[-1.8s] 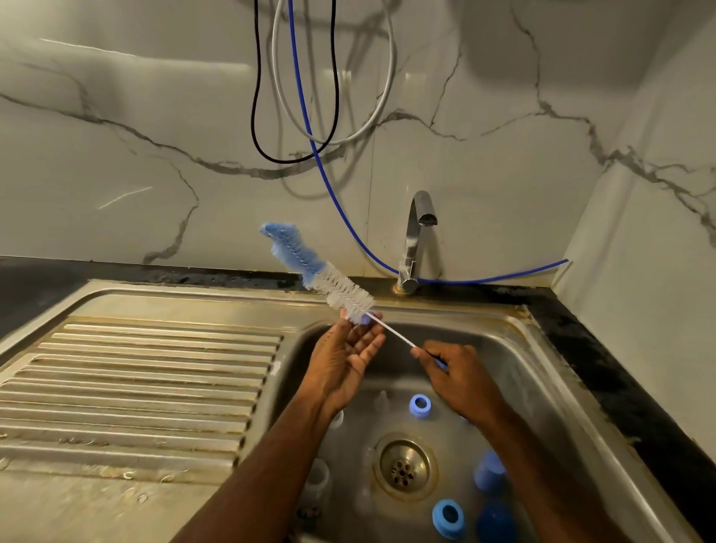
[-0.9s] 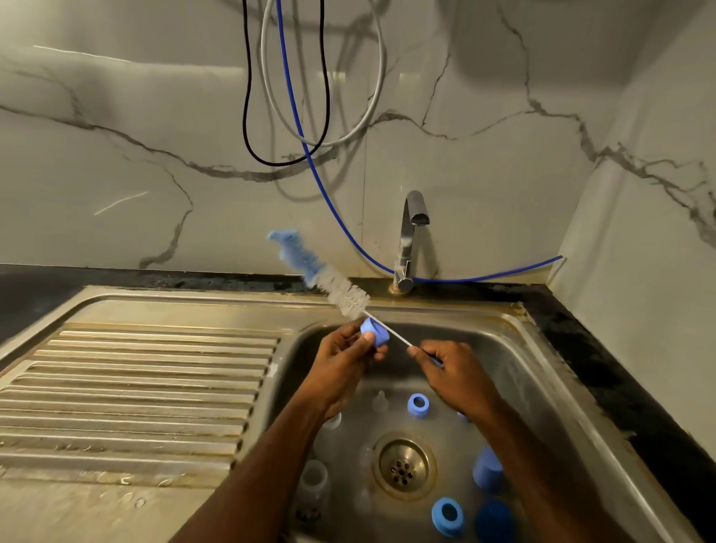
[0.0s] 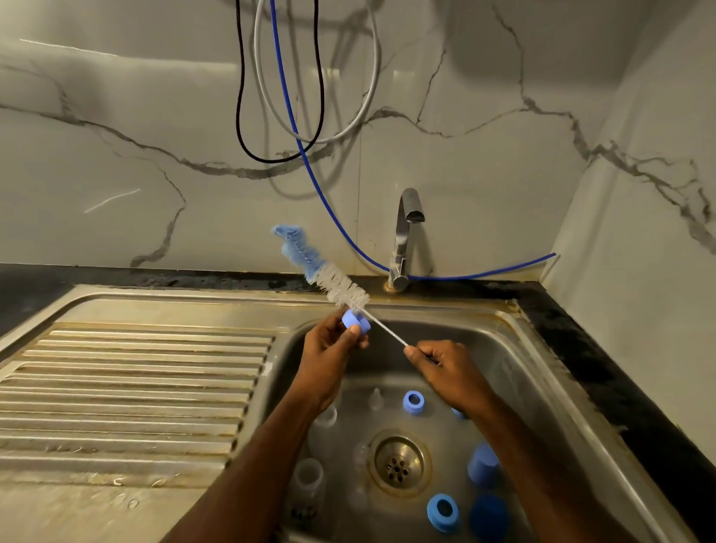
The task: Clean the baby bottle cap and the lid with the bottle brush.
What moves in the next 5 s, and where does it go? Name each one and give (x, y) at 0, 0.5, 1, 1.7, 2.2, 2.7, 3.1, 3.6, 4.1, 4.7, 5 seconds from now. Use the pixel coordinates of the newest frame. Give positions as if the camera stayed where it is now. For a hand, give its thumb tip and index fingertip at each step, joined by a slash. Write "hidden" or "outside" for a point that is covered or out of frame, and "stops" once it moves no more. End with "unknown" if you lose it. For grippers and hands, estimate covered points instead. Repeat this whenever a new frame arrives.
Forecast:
blue and white bottle brush: (351, 296) (348, 297) (352, 297) (359, 290) (356, 299) (346, 308) (354, 301) (348, 292) (357, 309) (353, 297) (353, 296)
periwinkle bottle screw ring: (356, 321) (349, 315) (342, 312) (349, 314) (330, 316) (324, 317) (327, 309) (347, 317) (322, 310) (347, 315) (351, 316)
left hand: (356, 327)/(357, 312) (333, 317)/(349, 311) (333, 316)/(340, 303) (342, 320)/(346, 307) (343, 331)/(330, 305) (334, 316)/(327, 305) (318, 313)/(327, 306) (335, 318)/(342, 311) (318, 313)/(325, 306) (336, 316)/(345, 307) (341, 318)/(348, 304)

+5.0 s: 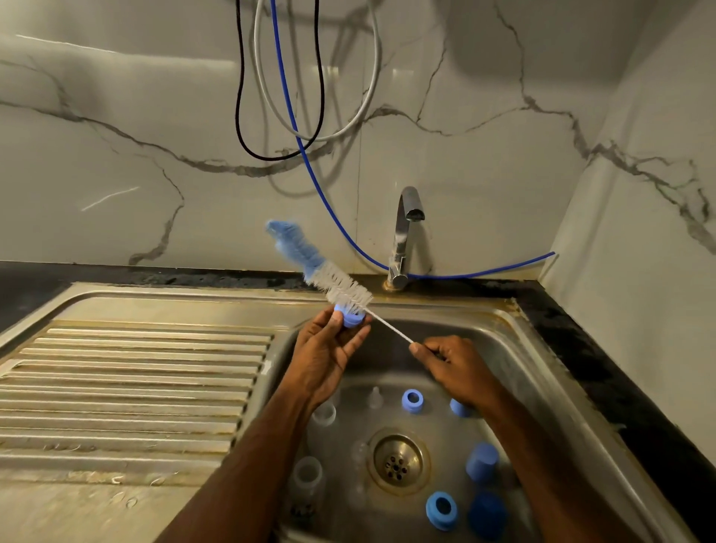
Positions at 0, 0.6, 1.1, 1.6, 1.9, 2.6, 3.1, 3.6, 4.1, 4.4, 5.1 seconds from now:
blue and white bottle brush: (352, 294) (393, 306) (397, 311) (395, 312) (391, 312) (366, 326) (371, 328) (364, 347) (352, 351) (352, 323) (336, 344)
periwinkle bottle screw ring: (350, 315) (428, 410) (443, 449) (438, 462) stops
periwinkle bottle lid: (482, 462) (482, 462) (482, 462) (482, 462) (484, 456) (268, 308) (268, 305) (282, 329) (273, 320) (266, 314) (255, 316)
left hand: (340, 317)/(347, 303) (427, 428)/(426, 400) (429, 457)/(441, 437) (473, 461)/(476, 421) (482, 463)/(484, 436) (264, 311)/(258, 303) (263, 310)/(258, 301) (291, 325)/(281, 314) (264, 316)/(272, 306) (263, 314)/(264, 300) (252, 315)/(254, 302)
right hand: (412, 345)/(429, 372) (453, 349)/(473, 374) (454, 351)/(473, 376) (451, 351)/(471, 376) (448, 351)/(467, 376) (439, 370)/(432, 376) (443, 372)/(440, 383) (446, 367)/(452, 368) (431, 396)/(443, 388) (437, 351)/(442, 370) (420, 391)/(426, 386)

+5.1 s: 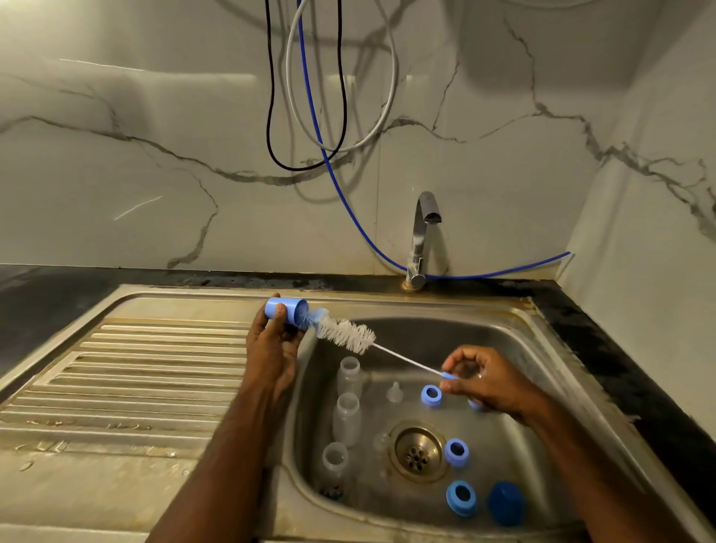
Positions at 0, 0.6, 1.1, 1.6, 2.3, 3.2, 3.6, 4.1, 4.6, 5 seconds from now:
blue and white bottle brush: (360, 338) (368, 336) (368, 330) (368, 326) (370, 323) (354, 329) (361, 325) (353, 344) (367, 321) (369, 316)
periwinkle bottle lid: (286, 312) (294, 313) (280, 307) (280, 308) (282, 308) (276, 301) (282, 302) (278, 301) (309, 310) (327, 311)
left hand: (284, 312)/(284, 300) (292, 314)/(286, 298) (288, 310)/(267, 288) (283, 309)/(270, 295) (286, 310)/(273, 295) (274, 293)/(279, 292) (291, 306)/(267, 283) (287, 302)/(271, 290) (313, 311)/(308, 300) (327, 311)/(325, 305)
right hand: (439, 382)/(445, 378) (454, 352)/(455, 358) (447, 364)/(446, 369) (447, 364)/(446, 366) (447, 358)/(444, 363) (422, 367)/(435, 391) (436, 350)/(431, 352) (427, 369)/(437, 399) (432, 359)/(448, 382) (431, 357)/(447, 381)

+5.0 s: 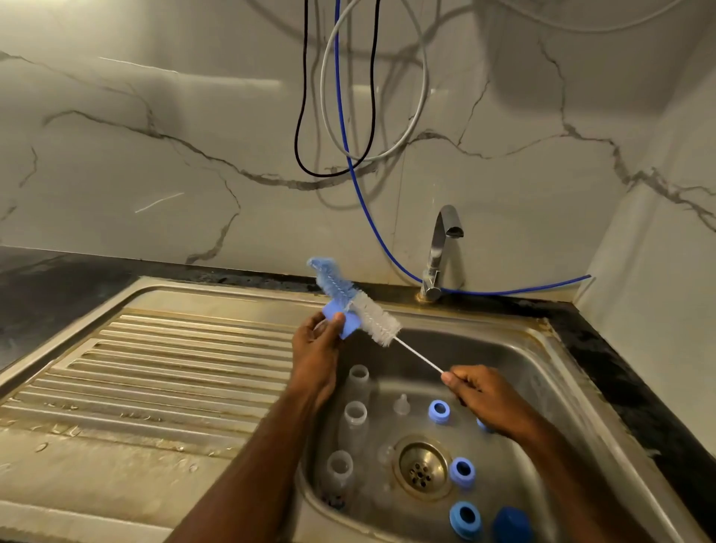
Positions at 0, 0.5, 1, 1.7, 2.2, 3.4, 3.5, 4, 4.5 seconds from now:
blue and white bottle brush: (383, 326) (384, 312) (392, 322) (393, 322) (397, 303) (401, 295) (407, 304) (453, 327) (445, 336)
periwinkle bottle lid: (341, 317) (361, 331) (350, 326) (362, 328) (369, 325) (398, 332) (418, 349) (509, 444) (509, 468)
left hand: (342, 317)/(340, 311) (375, 339)/(361, 314) (358, 325)/(351, 315) (367, 342)/(353, 317) (362, 327)/(364, 313) (395, 336)/(408, 338) (423, 356)/(422, 351) (508, 465)/(507, 434) (499, 477)/(508, 438)
right hand: (443, 372)/(458, 398) (441, 365)/(454, 390) (453, 368)/(469, 392) (459, 363)/(469, 385) (450, 359)/(462, 384) (446, 357)/(458, 385) (459, 357)/(470, 381) (515, 385)/(507, 394) (509, 390)/(501, 397)

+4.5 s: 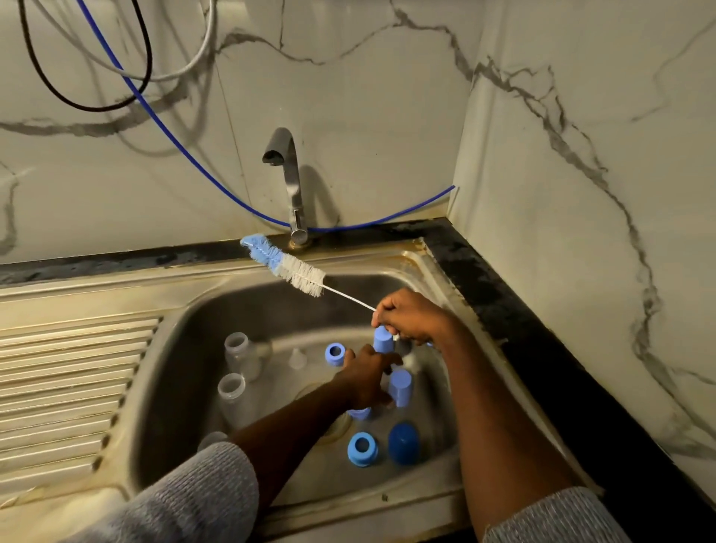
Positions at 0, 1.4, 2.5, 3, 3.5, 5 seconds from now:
blue and white bottle brush: (312, 280) (261, 288) (264, 307) (269, 307) (264, 307) (259, 298)
clear baby bottle with cartoon print: (213, 443) (223, 336) (114, 327) (122, 325) (140, 322) (131, 303)
left hand: (391, 399)/(398, 361) (207, 334)/(204, 317) (149, 328)/(135, 297) (160, 326)/(145, 296) (184, 323)/(169, 294) (95, 290)/(126, 296)
right hand: (384, 318)/(375, 327) (342, 329)/(340, 340) (347, 321)/(343, 321) (350, 316)/(347, 314) (345, 318)/(339, 316) (338, 319)/(332, 327)

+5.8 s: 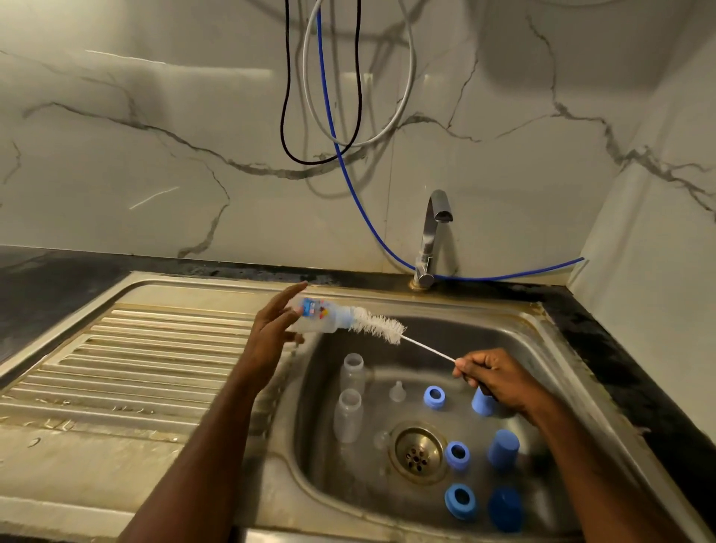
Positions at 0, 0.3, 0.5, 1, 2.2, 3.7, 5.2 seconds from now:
blue and white bottle brush: (388, 329) (403, 323) (389, 321) (391, 316) (378, 318) (389, 347) (370, 298)
clear baby bottle with cartoon print: (318, 315) (315, 305) (322, 310) (311, 305) (306, 319) (313, 337) (360, 318)
left hand: (301, 310)/(306, 289) (298, 300)/(306, 301) (304, 295)/(318, 315) (284, 292)/(304, 316) (288, 296)/(309, 317) (318, 320)/(319, 324) (366, 320)/(353, 304)
right hand: (458, 359)/(455, 375) (475, 355)/(468, 369) (458, 359)/(455, 375) (459, 358)/(455, 377) (450, 347)/(439, 350) (451, 351)/(445, 362) (422, 342)/(425, 364)

